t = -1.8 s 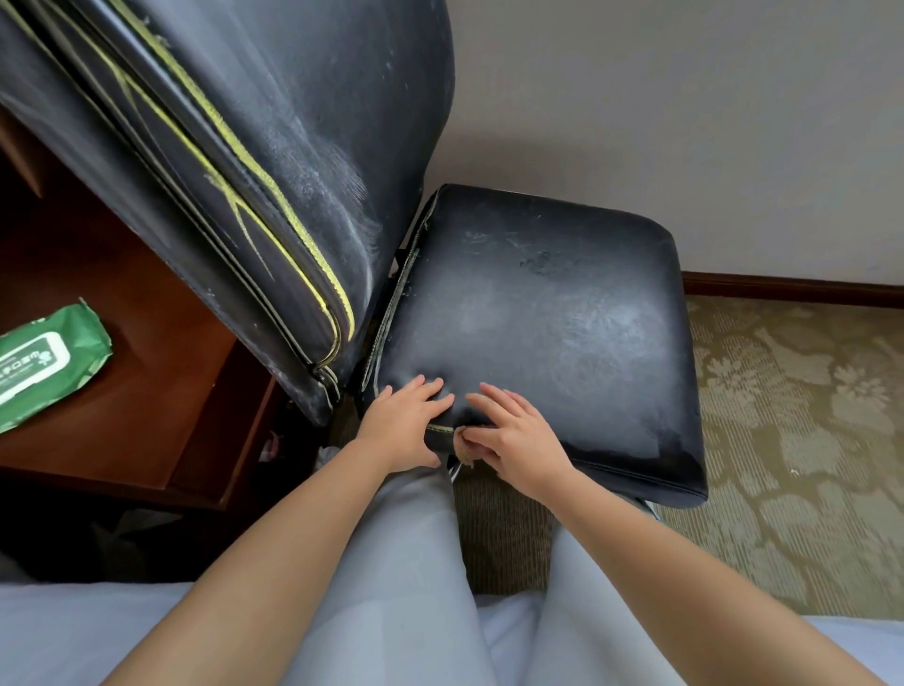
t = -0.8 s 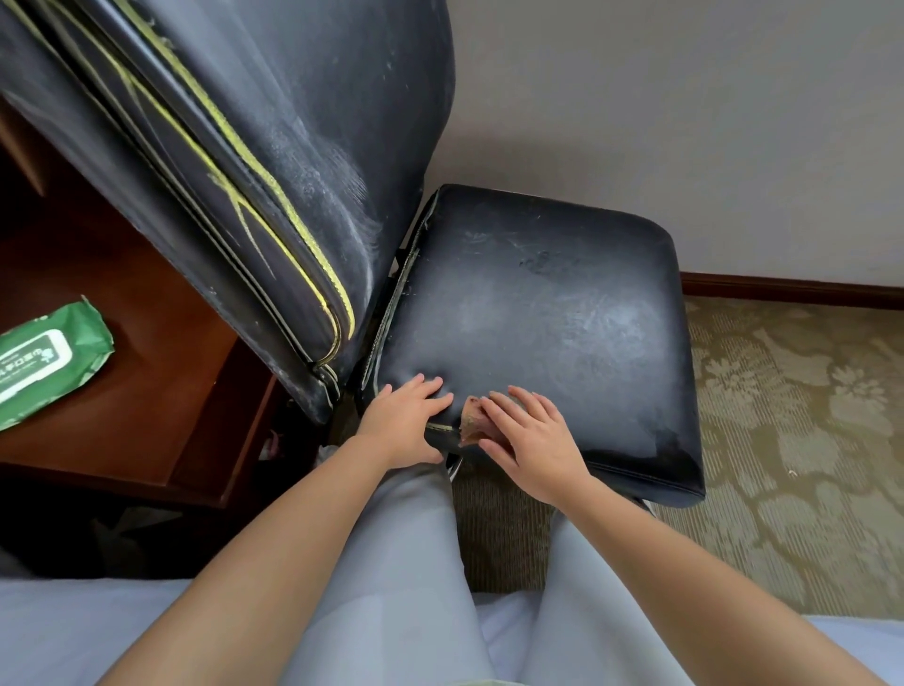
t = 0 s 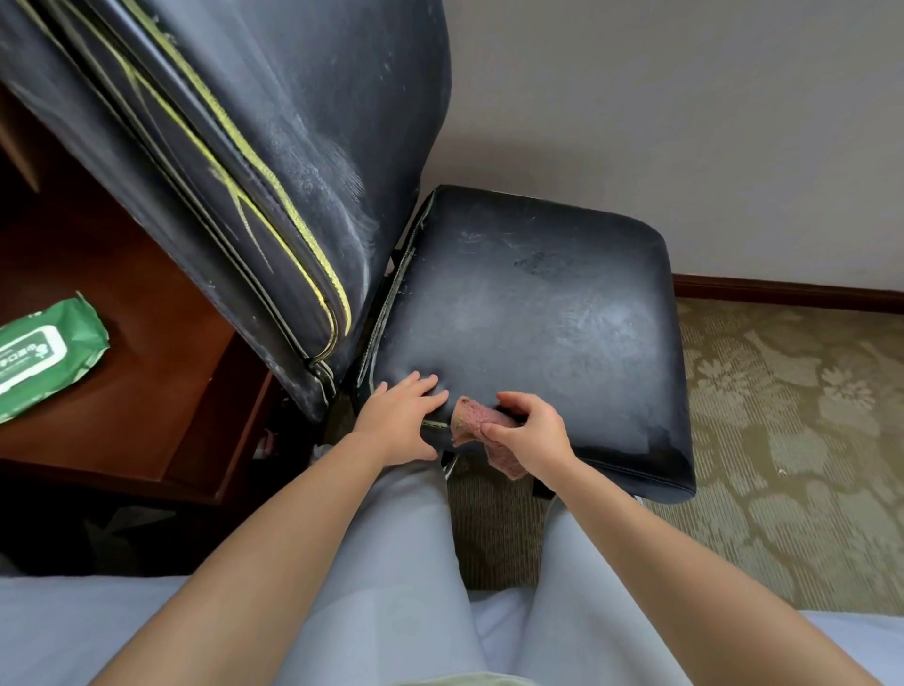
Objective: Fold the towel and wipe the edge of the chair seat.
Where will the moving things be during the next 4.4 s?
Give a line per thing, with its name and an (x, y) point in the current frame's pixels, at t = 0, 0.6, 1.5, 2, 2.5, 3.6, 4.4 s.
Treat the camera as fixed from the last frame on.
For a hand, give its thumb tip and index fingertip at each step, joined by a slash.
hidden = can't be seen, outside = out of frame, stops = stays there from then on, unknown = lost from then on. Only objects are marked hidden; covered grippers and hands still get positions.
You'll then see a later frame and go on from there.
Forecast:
small pinkish-brown towel: (483, 431) (477, 428) (443, 446) (458, 445) (448, 443) (449, 441) (429, 442)
left hand: (442, 447)/(448, 381) (441, 448)/(448, 381) (430, 444)/(446, 383) (422, 443)/(445, 382) (409, 431)/(441, 381) (403, 430)/(429, 380) (390, 426)/(419, 377)
right hand: (483, 426)/(497, 390) (484, 408)/(474, 391) (466, 467)/(444, 441) (485, 467)/(464, 439) (473, 463)/(455, 436) (481, 472)/(456, 437) (457, 467)/(437, 441)

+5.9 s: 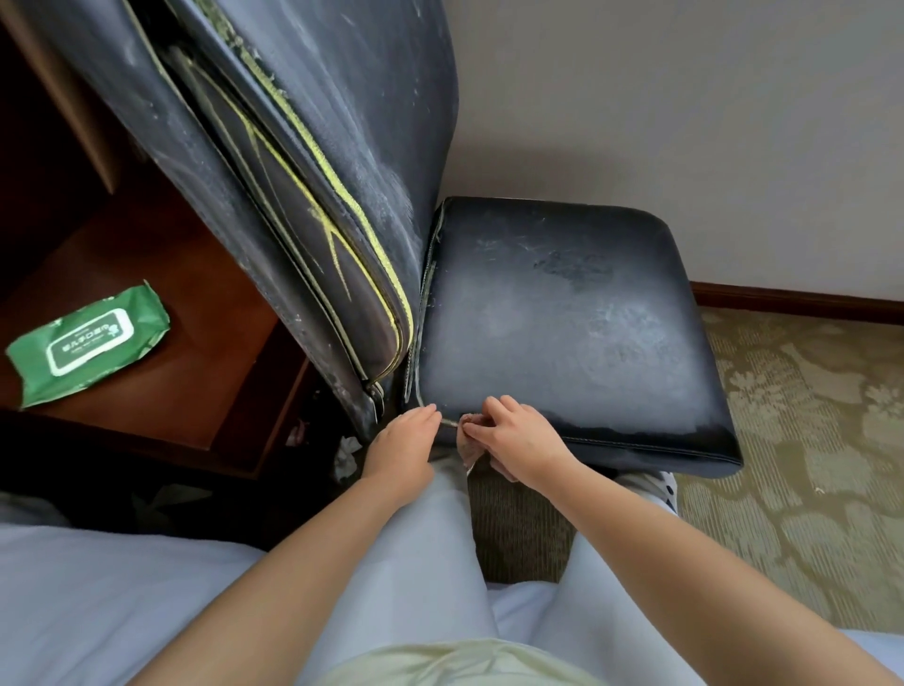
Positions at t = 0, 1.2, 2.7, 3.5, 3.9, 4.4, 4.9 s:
small pinkish-brown towel: (470, 444) (430, 430) (401, 397) (389, 384) (386, 374) (388, 364) (387, 376)
left hand: (427, 445)/(440, 395) (398, 463)/(403, 429) (399, 422)/(381, 378) (390, 413)/(380, 399) (404, 408)/(383, 384) (401, 403)/(378, 375) (398, 421)/(387, 393)
right hand: (498, 480)/(477, 445) (452, 440)/(430, 416) (404, 395)/(387, 377) (389, 380)/(372, 362) (387, 366)/(370, 350) (391, 356)/(374, 337) (388, 365)/(368, 351)

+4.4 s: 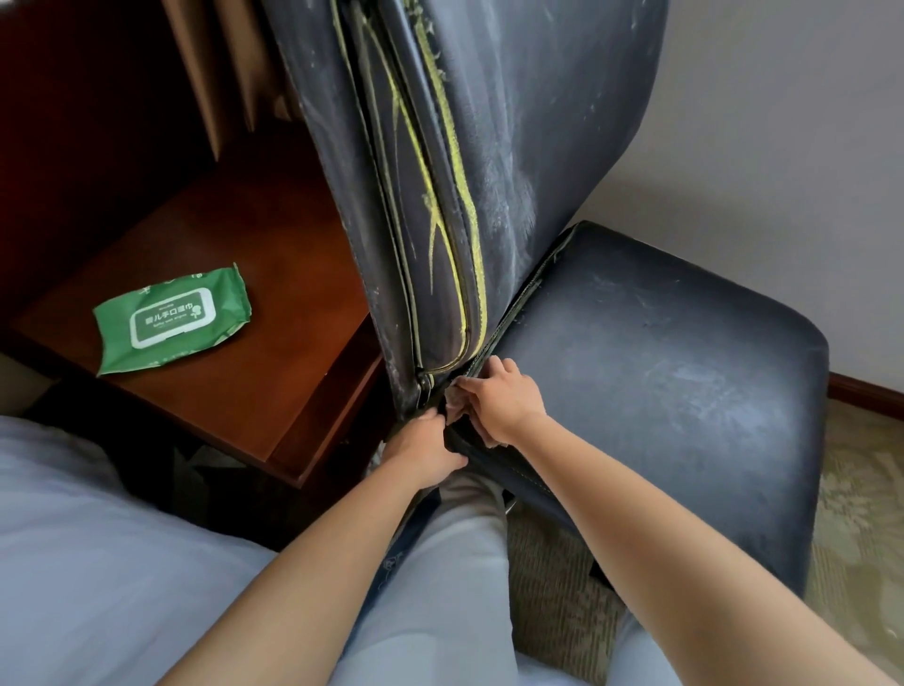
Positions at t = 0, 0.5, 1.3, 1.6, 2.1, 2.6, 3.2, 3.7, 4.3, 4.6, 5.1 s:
small pinkish-brown towel: (459, 403) (457, 417) (476, 392) (485, 400) (470, 397) (471, 399) (474, 375) (474, 396) (465, 376) stops
left hand: (466, 451)/(445, 409) (460, 471)/(451, 433) (462, 471)/(443, 412) (480, 465)/(459, 402) (482, 462)/(463, 416) (481, 468)/(463, 408) (475, 469)/(468, 387) (480, 476)/(465, 404) (476, 476)/(463, 400) stops
right hand: (465, 397)/(450, 370) (461, 407)/(441, 385) (489, 408)/(473, 362) (494, 413)/(485, 373) (481, 400)/(467, 379) (488, 407)/(467, 375) (492, 376)/(485, 352) (492, 406)/(472, 373) (472, 379)/(460, 355) (483, 360)/(469, 340) (474, 377)/(463, 354)

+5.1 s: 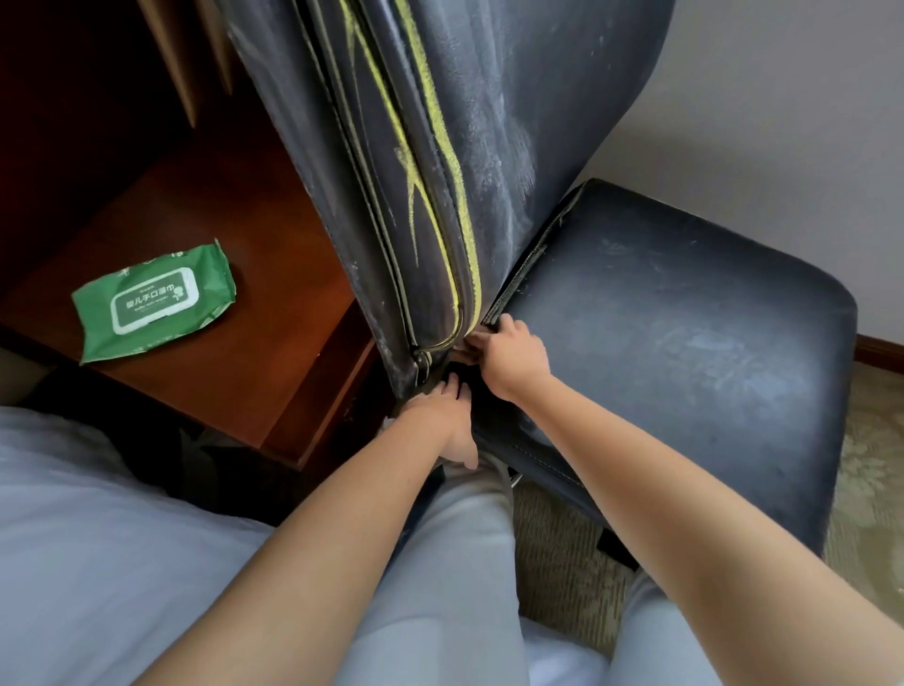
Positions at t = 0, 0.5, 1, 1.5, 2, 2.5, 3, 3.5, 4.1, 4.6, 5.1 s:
small pinkish-brown towel: (469, 348) (461, 365) (456, 393) (487, 439) (545, 473) (459, 438) (515, 467) (596, 519) (665, 550) (628, 535) (626, 533)
left hand: (477, 456)/(465, 375) (481, 464)/(464, 378) (472, 494)/(448, 440) (469, 483)/(457, 407) (479, 486)/(481, 414) (435, 473)/(435, 409) (455, 481)/(470, 408) (499, 504)/(528, 434) (534, 513)/(577, 447) (528, 531)/(580, 460) (531, 472)/(545, 446)
right hand: (476, 352)/(464, 328) (470, 362)/(455, 336) (464, 390)/(445, 367) (495, 425)/(467, 410) (590, 497)/(552, 479) (472, 424)/(438, 406) (533, 460)/(497, 446) (613, 514)/(579, 495) (687, 546)/(645, 529) (647, 533)/(609, 511) (654, 546)/(630, 529)

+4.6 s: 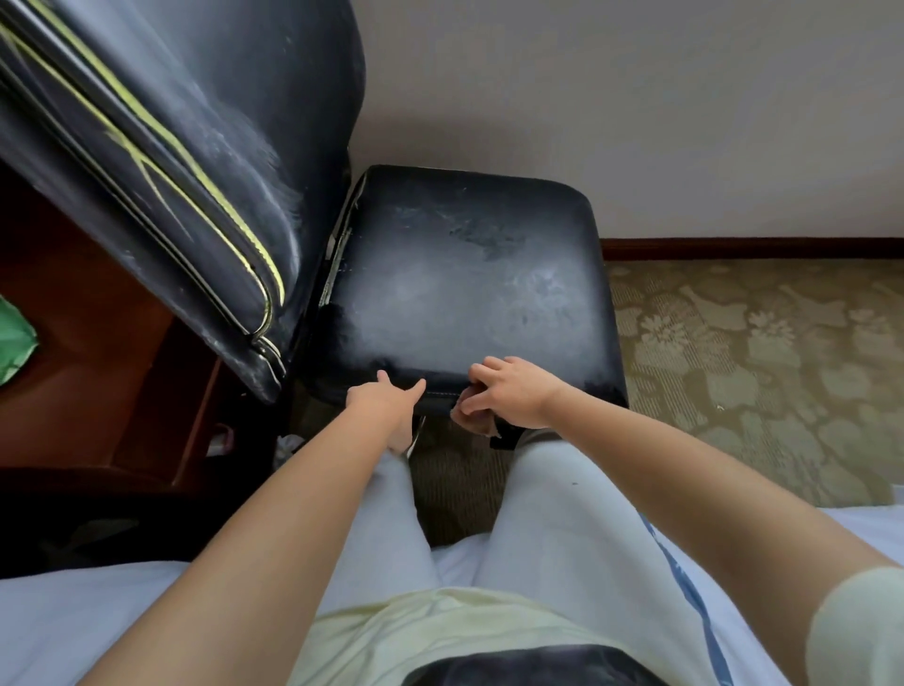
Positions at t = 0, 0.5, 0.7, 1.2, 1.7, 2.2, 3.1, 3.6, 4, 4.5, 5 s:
small pinkish-brown towel: (473, 413) (473, 413) (434, 413) (352, 403) (309, 373) (302, 329) (315, 306) (317, 296) (323, 289) (319, 290) (316, 294)
left hand: (391, 440)/(421, 372) (378, 392)/(390, 372) (366, 392)/(380, 374) (298, 394)/(300, 390) (284, 384)/(277, 366) (289, 372)/(288, 361) (358, 370)/(311, 321) (358, 369)/(313, 320) (375, 361)/(316, 319) (383, 368)/(309, 317) (391, 353)/(306, 317)
right hand: (485, 404)/(455, 402) (495, 413)/(474, 409) (467, 425)/(437, 415) (356, 386)/(328, 387) (298, 366)/(271, 354) (307, 316)/(289, 303) (327, 294)/(303, 284) (327, 287)/(305, 275) (342, 286)/(316, 272) (336, 295)/(311, 276) (321, 289)/(308, 280)

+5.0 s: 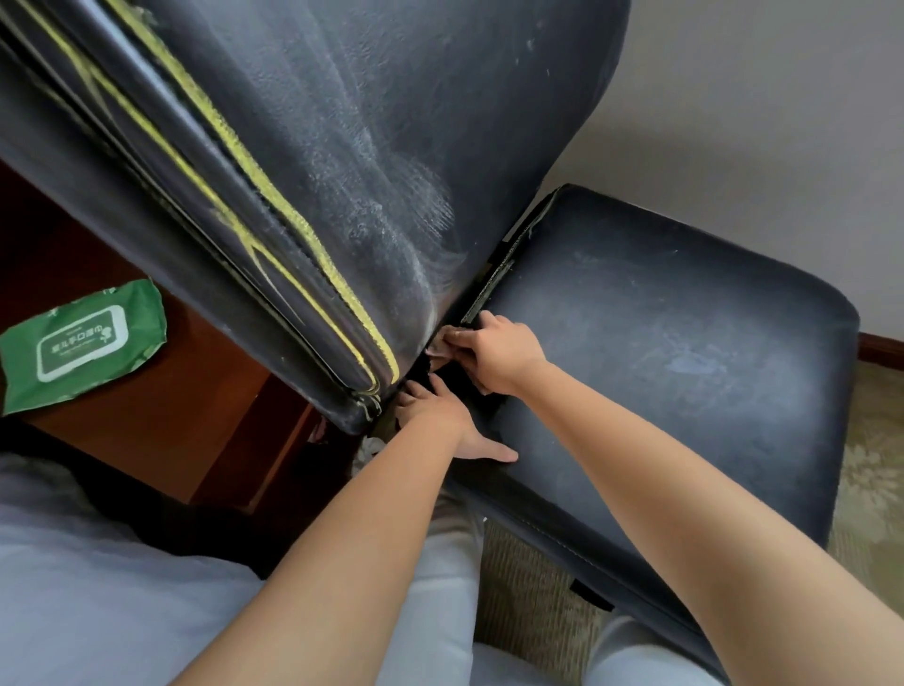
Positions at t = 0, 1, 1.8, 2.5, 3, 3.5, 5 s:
small pinkish-brown towel: (445, 348) (460, 324) (470, 304) (474, 298) (483, 308) (485, 303) (485, 284)
left hand: (510, 458)/(427, 369) (508, 452)/(428, 365) (507, 452)/(431, 359) (508, 450)/(434, 358) (510, 455)/(425, 361) (527, 405)/(445, 329) (536, 405)/(449, 323)
right hand: (452, 347)/(441, 326) (467, 320)/(459, 299) (478, 305)/(470, 286) (485, 299)/(476, 279) (485, 304)/(485, 284) (494, 296)/(484, 277) (499, 281)/(491, 258)

